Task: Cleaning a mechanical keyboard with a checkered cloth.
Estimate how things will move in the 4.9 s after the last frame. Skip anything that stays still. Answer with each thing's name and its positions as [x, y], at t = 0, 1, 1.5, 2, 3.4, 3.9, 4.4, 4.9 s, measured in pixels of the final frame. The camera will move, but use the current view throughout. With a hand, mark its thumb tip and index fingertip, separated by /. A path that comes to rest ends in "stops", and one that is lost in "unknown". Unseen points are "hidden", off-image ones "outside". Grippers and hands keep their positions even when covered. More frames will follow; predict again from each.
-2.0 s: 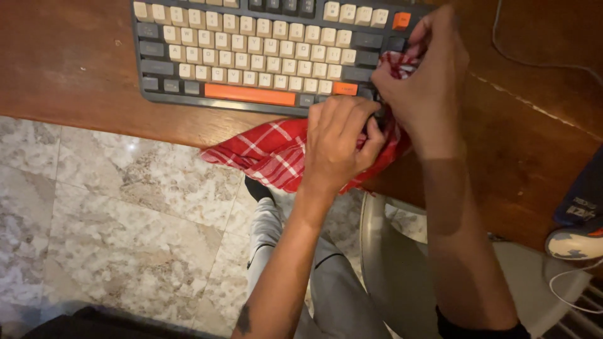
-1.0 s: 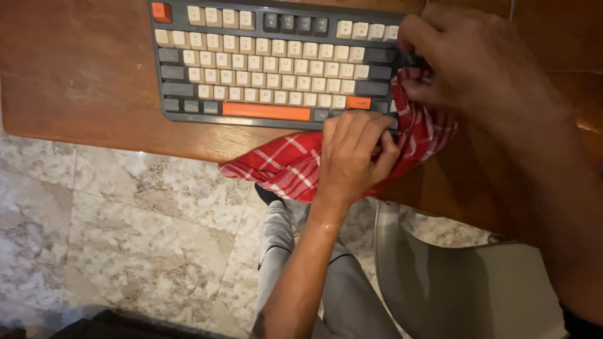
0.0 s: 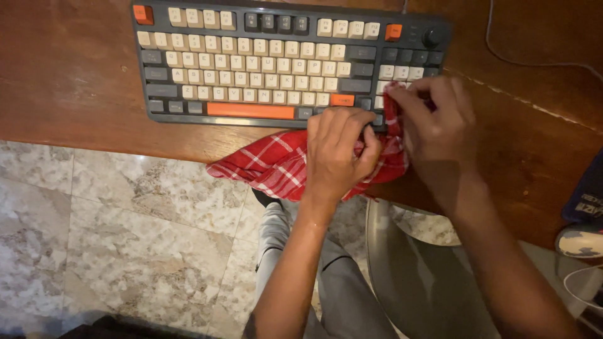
red and white checkered cloth: [301, 165] [301, 164] [299, 164] [302, 165] [316, 168] [313, 168] [310, 166] [307, 161]
left hand: [369, 128]/[371, 114] [368, 131]/[369, 115] [367, 130]/[370, 117] [366, 127]/[370, 114] [389, 167]/[386, 163] [388, 161]/[382, 161] [388, 161]/[385, 157] [385, 152]/[380, 154]
right hand: [406, 107]/[396, 96] [381, 75]/[390, 67] [382, 71]/[386, 64] [436, 122]/[442, 119] [408, 156]/[407, 139] [412, 148]/[407, 131] [413, 135]/[409, 122] [413, 119]/[399, 110]

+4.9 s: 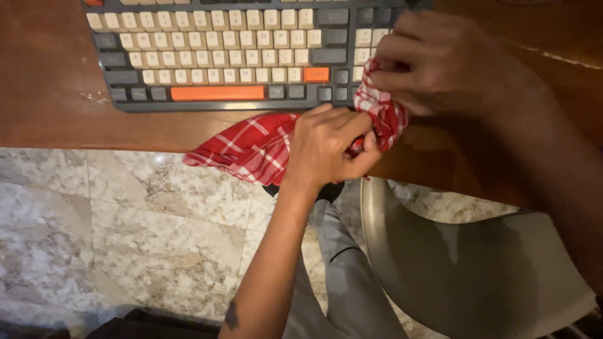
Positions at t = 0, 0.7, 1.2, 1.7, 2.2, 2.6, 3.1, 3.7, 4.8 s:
left hand: [366, 130]/[361, 132] [366, 132]/[357, 133] [366, 129]/[354, 136] [361, 129]/[350, 135] [362, 129]/[353, 132] [362, 130]/[352, 131] [356, 132]/[346, 135] stops
right hand: [399, 91]/[380, 83] [382, 115]/[384, 100] [376, 118]/[380, 101] [381, 104]/[383, 82] [377, 72]/[394, 54] [373, 55]/[398, 48] [370, 56]/[398, 48] [375, 51]/[391, 44] [387, 97]/[387, 86]

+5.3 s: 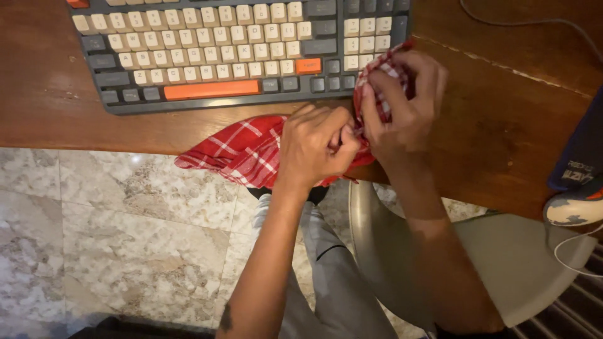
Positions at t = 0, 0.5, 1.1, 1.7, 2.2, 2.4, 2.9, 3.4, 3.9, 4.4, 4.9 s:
left hand: [347, 126]/[337, 132] [348, 124]/[336, 132] [341, 123]/[333, 127] [339, 120]/[333, 123] [338, 123]/[334, 124] stops
right hand: [368, 87]/[374, 78] [366, 90]/[364, 79] [356, 105]/[353, 76] [362, 99]/[348, 78] [387, 114]/[380, 91] [365, 95]/[355, 71] [359, 87]/[354, 69] [361, 97]/[355, 76] [374, 123]/[367, 93] [371, 87]/[363, 75] [425, 128]/[435, 123]

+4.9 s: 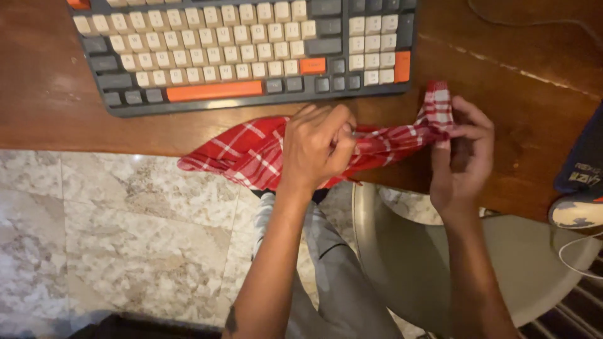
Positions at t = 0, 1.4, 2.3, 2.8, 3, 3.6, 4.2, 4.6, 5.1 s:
right hand: [435, 132]/[446, 128] [369, 95]/[365, 81] [406, 98]/[406, 87] [378, 87]/[374, 78] [380, 92]/[372, 81] [378, 87]/[373, 80] [381, 104]/[378, 99] [389, 87]/[389, 82] [389, 85]/[391, 82]

